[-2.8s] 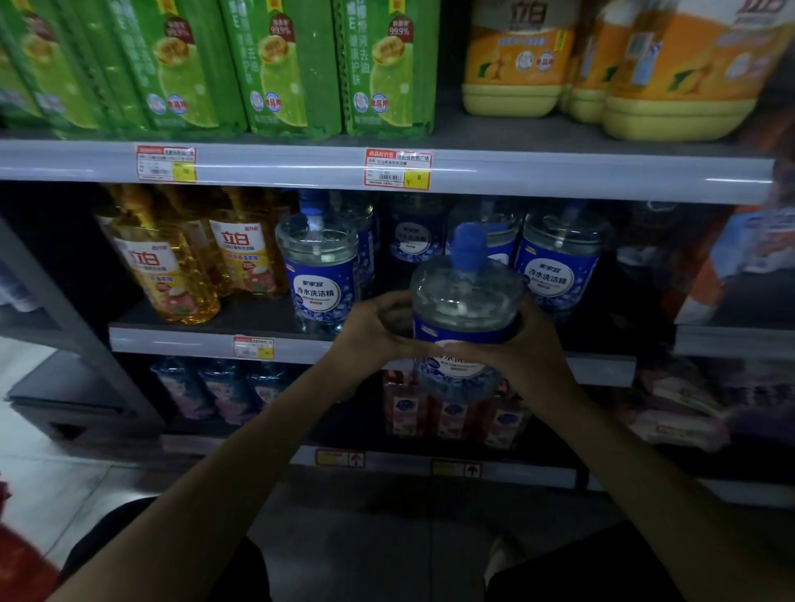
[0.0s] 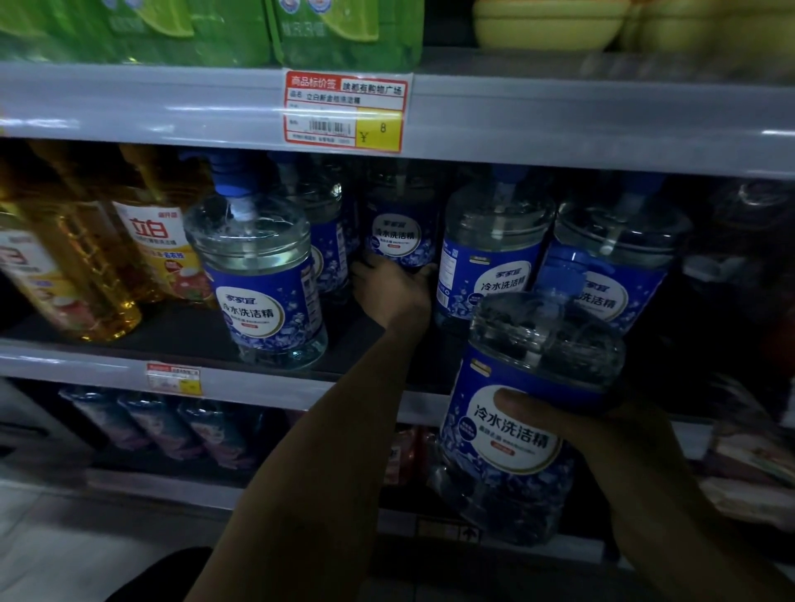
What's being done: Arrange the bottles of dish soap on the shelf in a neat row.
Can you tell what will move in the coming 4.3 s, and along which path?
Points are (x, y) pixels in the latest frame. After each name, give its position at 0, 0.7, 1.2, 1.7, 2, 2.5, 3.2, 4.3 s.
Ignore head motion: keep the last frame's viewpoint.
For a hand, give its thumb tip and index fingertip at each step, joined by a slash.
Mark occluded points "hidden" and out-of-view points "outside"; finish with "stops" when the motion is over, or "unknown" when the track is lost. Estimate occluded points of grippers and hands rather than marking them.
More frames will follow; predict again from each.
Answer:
clear dish soap pump bottle with blue label: hidden hidden (516, 413) (418, 351) (387, 296) (384, 281) (383, 287) (382, 266)
clear dish soap pump bottle with blue label: hidden (401, 225) (361, 205) (361, 205) (361, 205) hidden hidden hidden

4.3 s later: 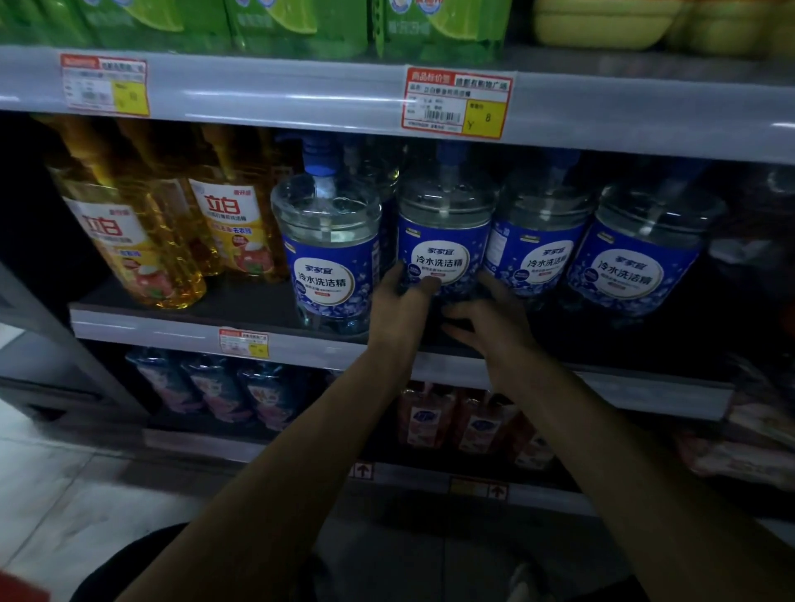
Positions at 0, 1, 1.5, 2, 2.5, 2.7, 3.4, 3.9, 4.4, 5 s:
clear dish soap pump bottle with blue label: (535, 245) (535, 245) (535, 245) (535, 245) (535, 245) (549, 242) (552, 240) (548, 239) (549, 264) (542, 266)
left hand: (439, 281)/(426, 262) (438, 271)/(418, 248) (443, 269)/(423, 243) (462, 304)/(451, 283) (529, 295)/(505, 258) (544, 294)/(509, 255) (572, 280)/(505, 249) (567, 275)/(501, 240) (565, 319)/(502, 268) (518, 306)/(490, 278)
right hand: (444, 312)/(456, 267) (440, 309)/(461, 256) (438, 310)/(461, 256) (489, 317)/(509, 282) (550, 326)/(587, 286) (572, 325)/(602, 284) (593, 322)/(613, 283) (604, 324)/(623, 286) (587, 316)/(607, 277) (550, 317)/(560, 248)

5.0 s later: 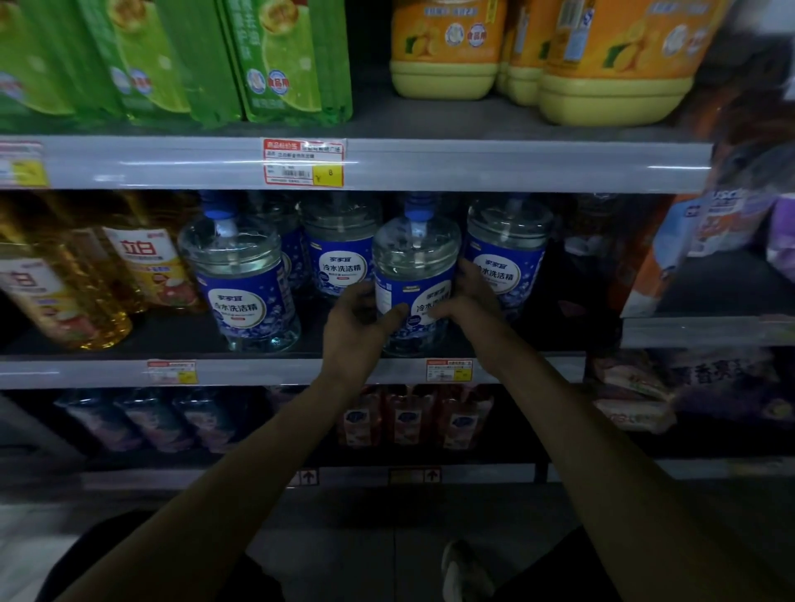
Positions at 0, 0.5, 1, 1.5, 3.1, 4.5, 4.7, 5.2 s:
clear dish soap pump bottle with blue label: (416, 276) (433, 279) (470, 287) (485, 322) hidden (507, 346) (499, 344) (461, 318)
left hand: (403, 310)/(382, 289) (413, 297)/(403, 278) (430, 326)/(417, 269) (459, 315)/(455, 279) (443, 274)/(400, 253) (443, 284)/(422, 276) (426, 304)/(425, 297) (434, 322)/(420, 283)
right hand: (429, 316)/(433, 259) (427, 321)/(456, 271) (442, 339)/(492, 272) (470, 353)/(509, 291) unknown

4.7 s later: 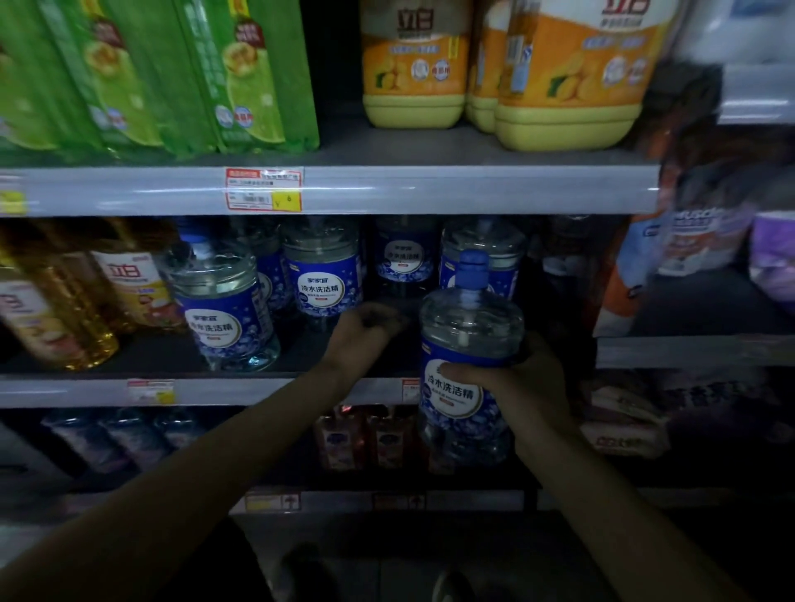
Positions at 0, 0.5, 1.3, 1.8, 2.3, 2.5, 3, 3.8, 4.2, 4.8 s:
clear dish soap pump bottle with blue label: (468, 364) (427, 337) (397, 299) (393, 297) (396, 300) (397, 295) (400, 282) (400, 275) stops
left hand: (398, 324)/(399, 317) (397, 342)/(387, 304) (384, 316)/(355, 269) (375, 302)/(356, 267) (382, 321)/(360, 321) (385, 313)/(364, 320) (388, 312)/(376, 309) (387, 316)/(382, 299) (387, 319)/(383, 296) (332, 324)/(318, 303)
right hand: (443, 370)/(479, 328) (407, 361)/(440, 307) (377, 321)/(418, 279) (393, 317)/(422, 283) (399, 319)/(424, 319) (400, 314)/(420, 314) (398, 320)/(410, 307) (400, 338)/(412, 299) (394, 338)/(416, 292) (363, 341)/(375, 305)

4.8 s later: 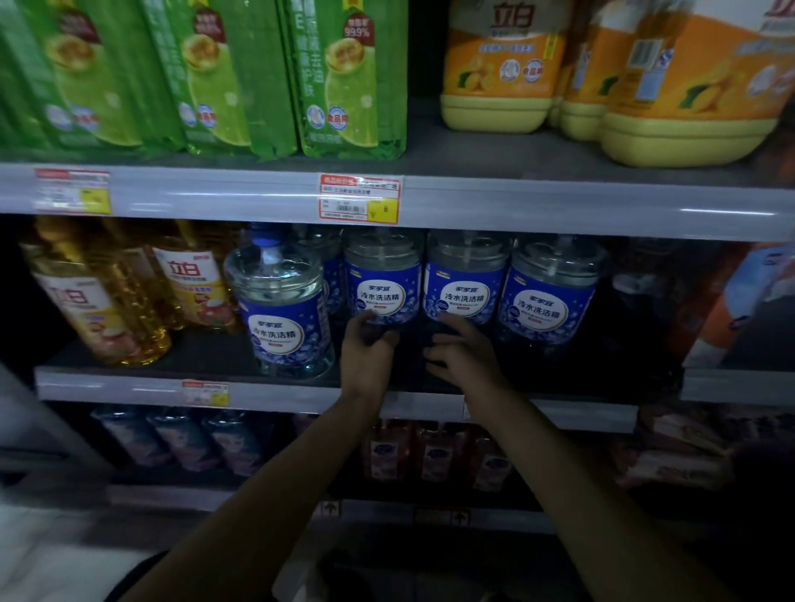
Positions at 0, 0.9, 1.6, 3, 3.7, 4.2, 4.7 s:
clear dish soap pump bottle with blue label: (548, 297) (548, 297) (548, 297) (566, 302) (569, 312) (598, 337) (636, 358)
left hand: (395, 335)/(380, 312) (387, 330)/(372, 292) (469, 363)/(448, 314) (549, 362)/(537, 315) (532, 319)/(523, 302) (561, 344)/(539, 329) (579, 353)/(569, 344)
right hand: (427, 354)/(437, 316) (386, 352)/(408, 304) (476, 380)/(505, 327) (540, 332)/(590, 316) (547, 328)/(592, 302) (562, 373)/(610, 315) (599, 384)/(654, 323)

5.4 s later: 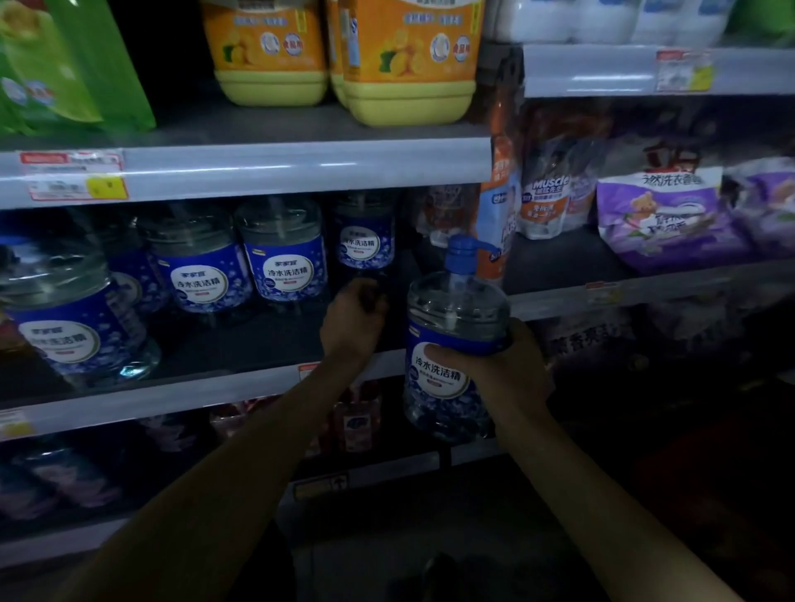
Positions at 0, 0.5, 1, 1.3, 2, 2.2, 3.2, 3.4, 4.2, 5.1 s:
clear dish soap pump bottle with blue label: (453, 348) (462, 337) (466, 330) (469, 330) (441, 326) (415, 313) (368, 269) (368, 268) (368, 269) (362, 251)
left hand: (380, 299)/(374, 285) (385, 268)/(340, 260) (388, 262)/(339, 260) (389, 257)/(340, 259) (378, 294)/(369, 278) (368, 308)/(371, 278) (355, 270)/(332, 235) (357, 267)/(335, 235) (355, 298)/(336, 298) (343, 288)/(331, 277)
right hand: (427, 346)/(464, 315) (437, 344)/(472, 309) (440, 338)/(477, 306) (444, 340)/(481, 307) (412, 333)/(452, 293) (392, 332)/(428, 284) (364, 292)/(390, 245) (370, 292)/(391, 248) (371, 329)/(404, 301) (369, 297)/(395, 279)

